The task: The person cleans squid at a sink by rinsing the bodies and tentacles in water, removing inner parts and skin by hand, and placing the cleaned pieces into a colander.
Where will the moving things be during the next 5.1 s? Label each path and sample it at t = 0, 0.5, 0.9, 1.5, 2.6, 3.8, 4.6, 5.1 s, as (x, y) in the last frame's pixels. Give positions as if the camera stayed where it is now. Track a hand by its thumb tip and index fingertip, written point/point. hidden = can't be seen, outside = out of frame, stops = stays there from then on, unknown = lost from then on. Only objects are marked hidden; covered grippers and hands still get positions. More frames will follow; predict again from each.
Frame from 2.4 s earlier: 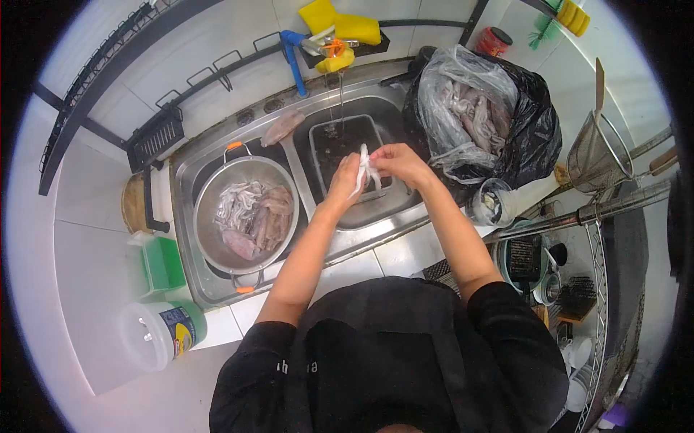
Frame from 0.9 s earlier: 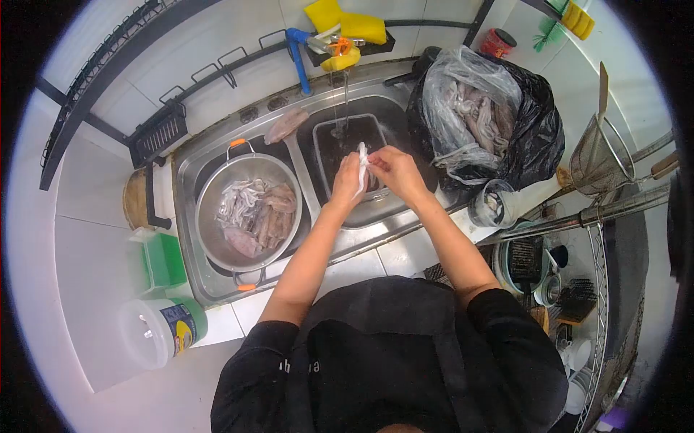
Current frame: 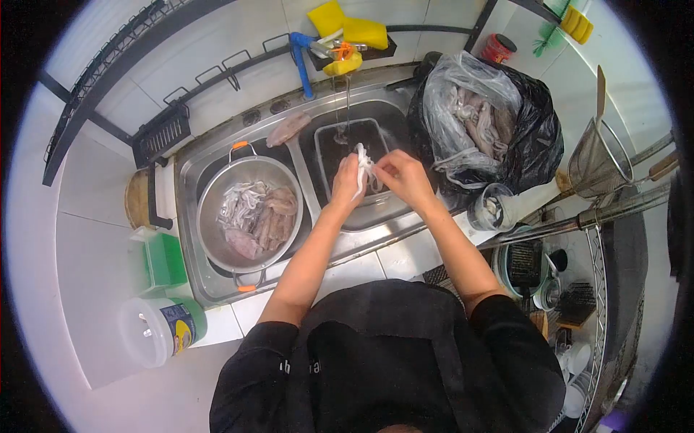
white squid tentacles: (364, 169) (367, 173) (363, 172) (363, 185) (357, 173) (345, 152) (230, 177) hidden
left hand: (364, 172)/(360, 162) (365, 176)/(362, 165) (361, 174)/(365, 160) (366, 175)/(371, 179) (358, 163)/(361, 163) (340, 147)/(344, 147) (342, 155)/(348, 153) (303, 140)/(310, 136)
right hand: (377, 174)/(380, 170) (375, 172)/(375, 166) (412, 171)/(413, 166) (377, 181)/(373, 173) (402, 186)/(405, 180) (350, 156)/(350, 149) (260, 153)/(252, 143) (297, 127)/(291, 122)

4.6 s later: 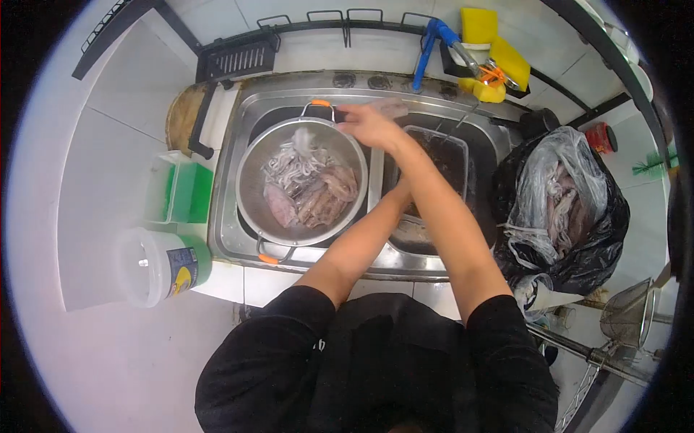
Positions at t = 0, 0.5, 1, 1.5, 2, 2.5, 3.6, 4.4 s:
pinkish squid body: (386, 108) (373, 108) (407, 140) (441, 179) (446, 185) (435, 194) (411, 161) hidden
left hand: (424, 167)/(429, 167) (393, 134)/(402, 133) (429, 165)/(423, 166) (426, 157)/(435, 161) (416, 163)/(440, 162) (436, 166)/(442, 175) (392, 134)/(404, 138) (412, 155)/(425, 160)
right hand: (349, 132)/(343, 115) (391, 115)/(387, 107) (433, 175)/(437, 176) (448, 194)/(458, 191) (466, 205)/(467, 195) (444, 224)/(445, 214) (478, 218)/(480, 223) (434, 162)/(434, 160)

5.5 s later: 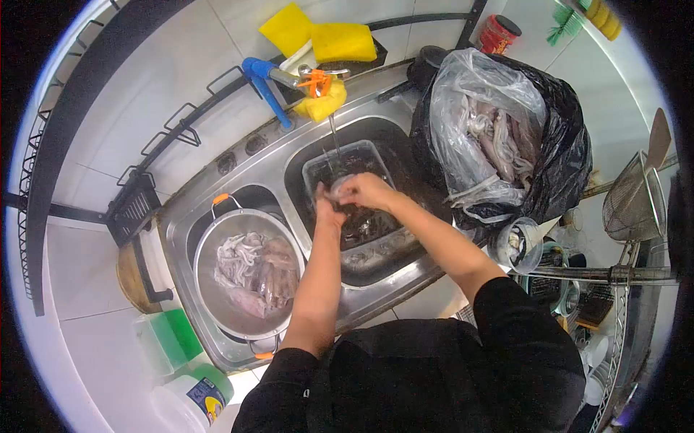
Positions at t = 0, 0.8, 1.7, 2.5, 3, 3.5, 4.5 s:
pinkish squid body: (340, 191) (341, 192) hidden (343, 182) (329, 182) (330, 168) (327, 212)
left hand: (323, 181)/(341, 178) (335, 191)/(342, 189) (336, 198)/(343, 198) (318, 177)/(330, 175) (330, 183)/(338, 176) (315, 168)/(321, 164) (318, 209)/(303, 205)
right hand: (346, 199)/(346, 191) (344, 199)/(348, 193) (349, 186)/(350, 183) (341, 184)/(340, 181) (326, 177)/(329, 172) (337, 167)/(338, 161) (351, 184)/(346, 193)

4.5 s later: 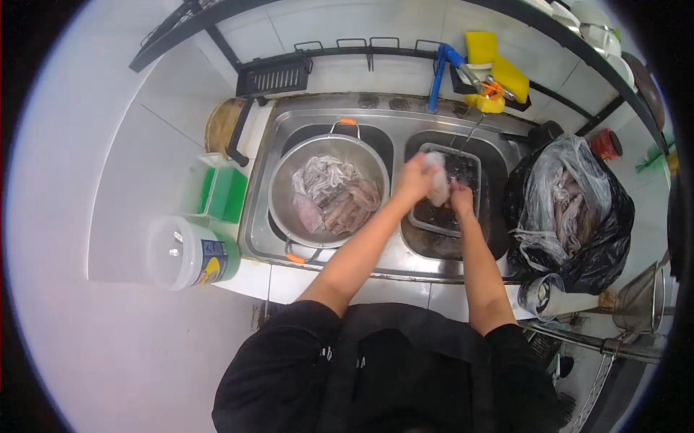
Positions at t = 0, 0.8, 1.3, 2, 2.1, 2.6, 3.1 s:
pinkish squid body: (436, 179) (348, 211) stops
whole raw squid: hidden hidden hidden (564, 201) (565, 188) (436, 199) (443, 190)
left hand: (439, 168)/(428, 160) (363, 166)/(353, 154) (446, 202)/(450, 183) (445, 205)/(446, 198) (444, 202)/(446, 189) (449, 203)/(443, 193) (448, 174)/(450, 181)
right hand: (455, 177)/(447, 181) (495, 162)/(495, 161) (559, 214)/(562, 213) (558, 206)/(563, 203) (556, 186)/(561, 180) (446, 206)/(450, 196) (446, 201)/(452, 190)

